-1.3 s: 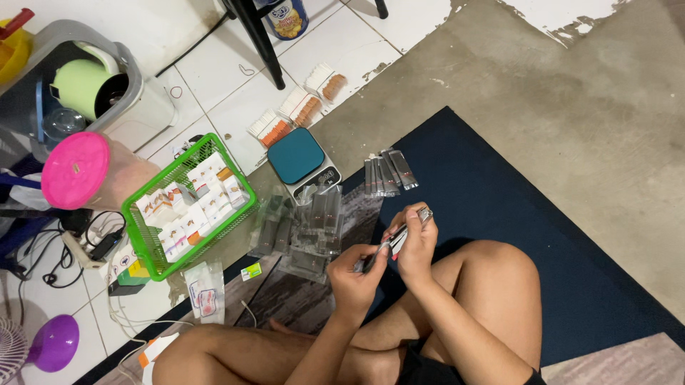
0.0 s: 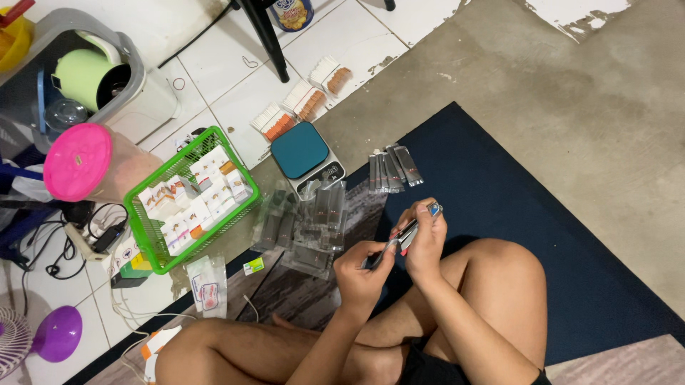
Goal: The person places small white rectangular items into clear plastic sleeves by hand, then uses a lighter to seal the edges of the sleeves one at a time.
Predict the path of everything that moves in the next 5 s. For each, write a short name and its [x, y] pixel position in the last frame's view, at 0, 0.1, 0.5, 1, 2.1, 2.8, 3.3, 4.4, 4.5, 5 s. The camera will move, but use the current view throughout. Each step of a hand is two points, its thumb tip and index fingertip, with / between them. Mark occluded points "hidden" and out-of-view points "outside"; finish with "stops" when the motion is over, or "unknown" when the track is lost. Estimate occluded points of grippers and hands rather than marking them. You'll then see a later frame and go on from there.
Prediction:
small metal hand tool with red tip: [415, 228] [415, 228] [415, 229] [416, 229] [404, 223] [406, 220] [388, 225] [483, 193] [484, 193] [483, 185]
clear plastic sleeve with white card: [381, 253] [381, 254] [382, 253] [384, 253] [371, 255] [366, 238] [354, 226] [392, 173] [404, 166] [409, 161]
left hand: [389, 247]/[387, 249] [388, 246]/[386, 250] [390, 245]/[389, 251] [392, 246]/[390, 249] [365, 236]/[367, 240] [369, 244]/[374, 232] [342, 210]/[335, 206] [392, 161]/[388, 156] [403, 151]/[401, 145] [412, 153]/[399, 141]
right hand: [420, 205]/[415, 219] [420, 206]/[413, 219] [420, 206]/[415, 220] [422, 206]/[416, 221] [379, 220]/[380, 222] [383, 209]/[378, 206] [367, 232]/[370, 227] [475, 170]/[471, 163] [477, 170]/[474, 165] [479, 164]/[475, 158]

